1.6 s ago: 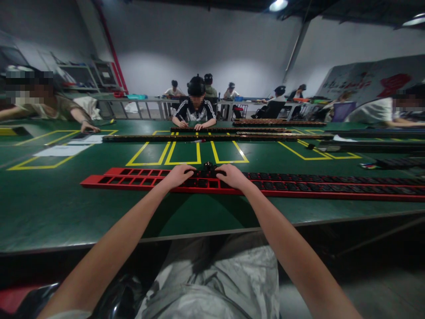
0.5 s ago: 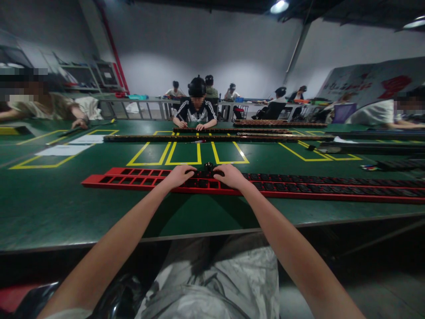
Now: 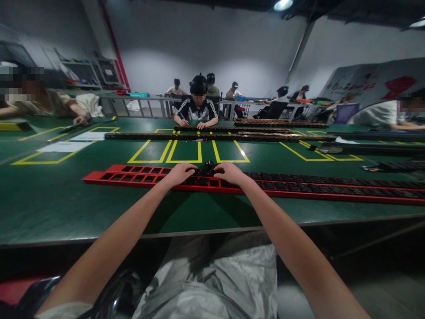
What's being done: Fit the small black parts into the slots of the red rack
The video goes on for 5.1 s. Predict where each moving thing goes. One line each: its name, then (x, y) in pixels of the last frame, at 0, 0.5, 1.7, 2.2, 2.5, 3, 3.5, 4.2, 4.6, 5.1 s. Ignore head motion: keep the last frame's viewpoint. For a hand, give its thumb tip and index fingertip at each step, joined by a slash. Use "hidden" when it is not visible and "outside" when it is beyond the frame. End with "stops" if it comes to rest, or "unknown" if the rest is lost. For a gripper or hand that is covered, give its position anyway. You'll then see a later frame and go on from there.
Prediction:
small black plastic part: hidden (228, 167) (230, 165) (226, 165) (225, 164) (226, 164) (227, 164) (224, 165) (217, 176) (217, 178)
right hand: (214, 175)/(213, 171) (226, 167)/(225, 167) (229, 169)/(227, 162) (229, 163)/(224, 160) (228, 163)/(223, 160) (230, 162)/(225, 159) (231, 162)/(223, 160) (220, 172)/(219, 162) (215, 183)/(210, 173) (215, 185)/(210, 175)

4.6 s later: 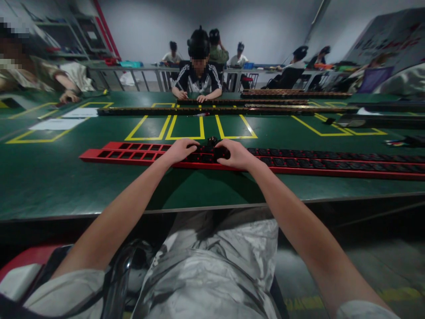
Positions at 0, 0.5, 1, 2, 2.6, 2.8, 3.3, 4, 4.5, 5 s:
left hand: (196, 147)/(201, 145) (197, 147)/(201, 145) (197, 147)/(201, 145) (197, 147)/(201, 146) (192, 140)/(194, 134) (184, 142)/(188, 137) (170, 140)/(180, 137) (169, 137)/(173, 134) (169, 137)/(176, 132) (177, 140)/(175, 139)
right hand: (219, 160)/(215, 149) (220, 162)/(214, 152) (219, 163)/(214, 154) (218, 120)/(229, 125) (199, 144)/(196, 140) (195, 141)/(193, 138) (195, 140)/(196, 142) stops

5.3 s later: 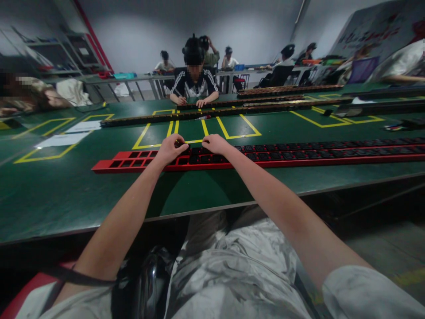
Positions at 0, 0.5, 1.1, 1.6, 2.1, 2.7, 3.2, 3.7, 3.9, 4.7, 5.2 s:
left hand: (187, 145)/(184, 144) (187, 144)/(187, 146) (185, 143)/(181, 150) (184, 143)/(179, 151) (185, 142)/(180, 150) (183, 139)/(185, 141) (188, 143)/(188, 144) (184, 142)/(184, 144) (184, 142)/(185, 147) (200, 153)/(199, 137) (196, 148)/(198, 138)

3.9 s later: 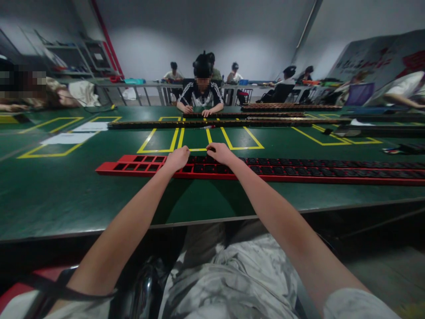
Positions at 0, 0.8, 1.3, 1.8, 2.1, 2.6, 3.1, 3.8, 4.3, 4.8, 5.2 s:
small black plastic part: hidden (199, 156) (200, 152) (198, 153) (196, 152) (188, 150) (192, 161) (191, 164) hidden hidden hidden
left hand: (189, 151)/(189, 155) (204, 162)/(205, 147) (201, 157)/(204, 147) (197, 152)/(199, 149) (204, 158)/(202, 144) (191, 155)/(195, 149) (190, 167)/(194, 164) (187, 171)/(195, 166) (253, 208)/(253, 210) (244, 171)/(255, 169) (189, 150)/(186, 157)
right hand: (208, 152)/(206, 150) (206, 151)/(203, 148) (207, 148)/(203, 150) (204, 157)/(200, 151) (202, 157)/(204, 157) (203, 161)/(201, 160) (203, 161)/(200, 159) (286, 57)/(281, 71) (322, 36)/(342, 53) (257, 53)/(250, 86) (217, 143)/(220, 148)

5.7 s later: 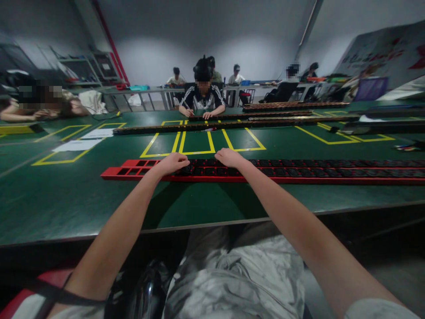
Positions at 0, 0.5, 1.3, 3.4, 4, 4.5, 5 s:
long red slotted rack: (269, 171) (269, 171) (269, 171) (269, 171) (272, 172) (278, 173) (237, 174)
left hand: (190, 163)/(184, 169) (189, 162)/(186, 167) (188, 158)/(184, 164) (192, 158)/(187, 163) (207, 181)/(203, 160) (212, 184)/(211, 157) (164, 186)/(166, 164)
right hand: (215, 156)/(219, 161) (215, 156)/(219, 161) (215, 156)/(219, 160) (197, 156)/(199, 159) (256, 168)/(249, 151) (313, 184)/(294, 160) (266, 190)/(254, 161)

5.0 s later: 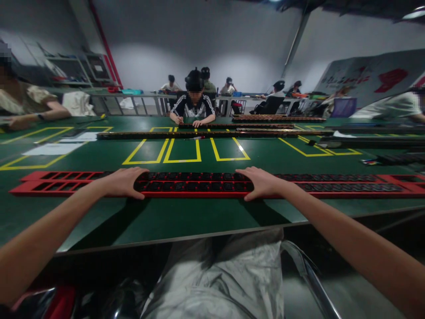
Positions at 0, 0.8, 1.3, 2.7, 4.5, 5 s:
long red slotted rack: (216, 184) (183, 164) (185, 157) stops
long red slotted rack: hidden hidden hidden (188, 177) (200, 188) (258, 191)
left hand: (143, 195)/(148, 171) (114, 179)/(115, 162) unknown
right hand: (246, 200)/(235, 170) (203, 175)/(197, 156) (204, 164)/(200, 151) (225, 181)/(229, 172) (242, 196)/(241, 185) (301, 200)/(292, 187)

